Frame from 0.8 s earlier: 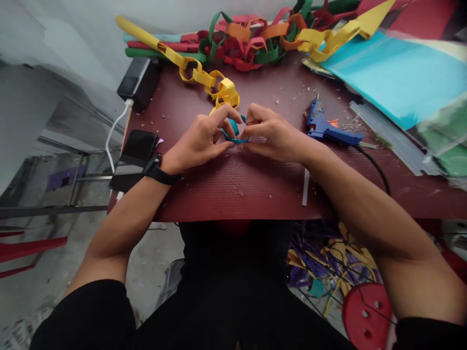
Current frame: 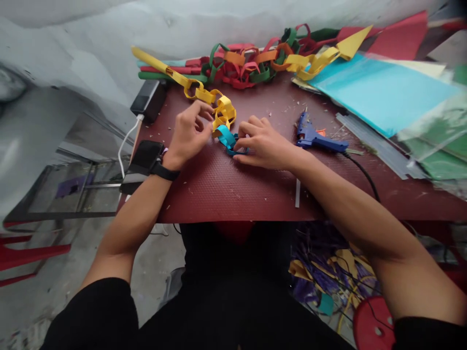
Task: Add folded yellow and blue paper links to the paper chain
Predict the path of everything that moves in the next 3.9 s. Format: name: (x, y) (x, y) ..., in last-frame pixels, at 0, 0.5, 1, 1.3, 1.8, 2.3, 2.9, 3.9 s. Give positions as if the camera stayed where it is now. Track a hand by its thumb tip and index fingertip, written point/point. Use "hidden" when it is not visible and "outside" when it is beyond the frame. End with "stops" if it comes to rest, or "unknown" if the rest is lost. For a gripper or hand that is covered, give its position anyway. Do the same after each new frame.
yellow and blue paper chain: (219, 105) (218, 103) (219, 104) (227, 101) (251, 90) (227, 88) (227, 88) (230, 95)
left hand: (219, 123)/(213, 117) (222, 132)/(223, 124) (227, 147)/(232, 136) (223, 141)/(226, 132) (220, 138)/(220, 125) (223, 140)/(224, 111) (225, 144)/(230, 110) (224, 147)/(221, 145)
right hand: (233, 156)/(235, 154) (244, 166)/(253, 165) (252, 141)/(260, 140) (304, 84)/(304, 96) (368, 37)/(368, 65) (255, 128)/(261, 133) (242, 150)/(246, 146) (254, 127)/(247, 119)

